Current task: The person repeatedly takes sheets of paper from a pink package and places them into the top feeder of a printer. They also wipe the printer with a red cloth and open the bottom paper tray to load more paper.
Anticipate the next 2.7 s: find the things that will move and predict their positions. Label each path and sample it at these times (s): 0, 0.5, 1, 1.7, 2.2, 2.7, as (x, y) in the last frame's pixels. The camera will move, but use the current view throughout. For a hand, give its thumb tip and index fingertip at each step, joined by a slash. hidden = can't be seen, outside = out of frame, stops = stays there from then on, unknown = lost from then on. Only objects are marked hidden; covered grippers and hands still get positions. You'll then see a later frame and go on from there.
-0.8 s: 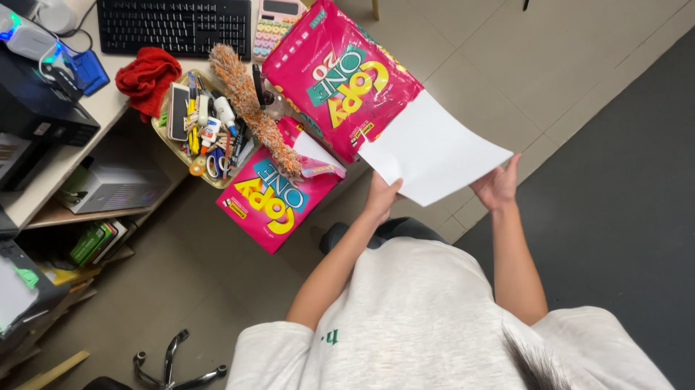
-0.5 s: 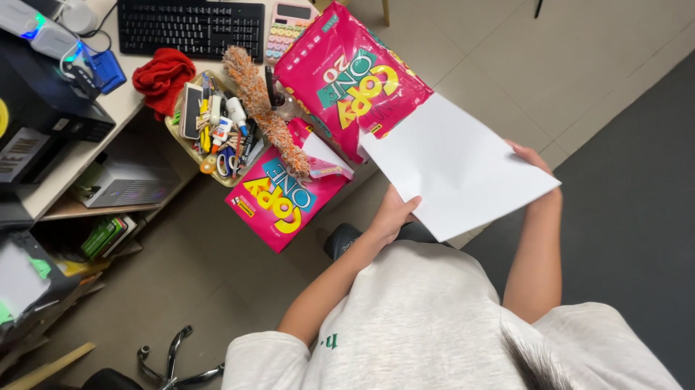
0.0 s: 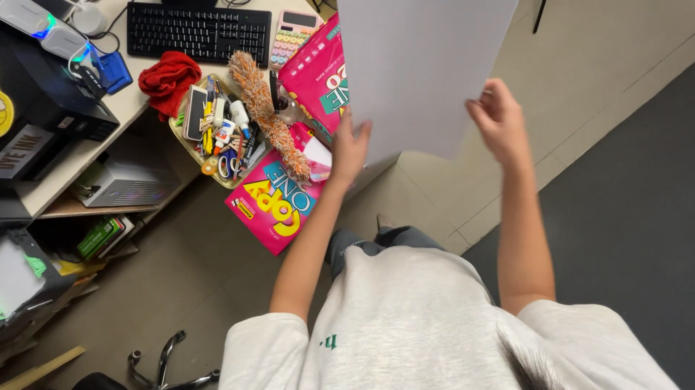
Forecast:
stack of white paper sheets: (421, 67) (360, 89) (361, 97) (172, 227) (96, 315) (23, 313)
left hand: (370, 121)/(350, 102) (336, 124)/(319, 115) (328, 140)/(321, 138) (171, 270)/(175, 269) (105, 351)/(107, 346) (28, 349)/(27, 350)
right hand: (467, 103)/(474, 95) (411, 111)/(412, 98) (406, 121)/(408, 107) (214, 210)/(214, 203) (106, 292)/(110, 288) (31, 287)/(37, 283)

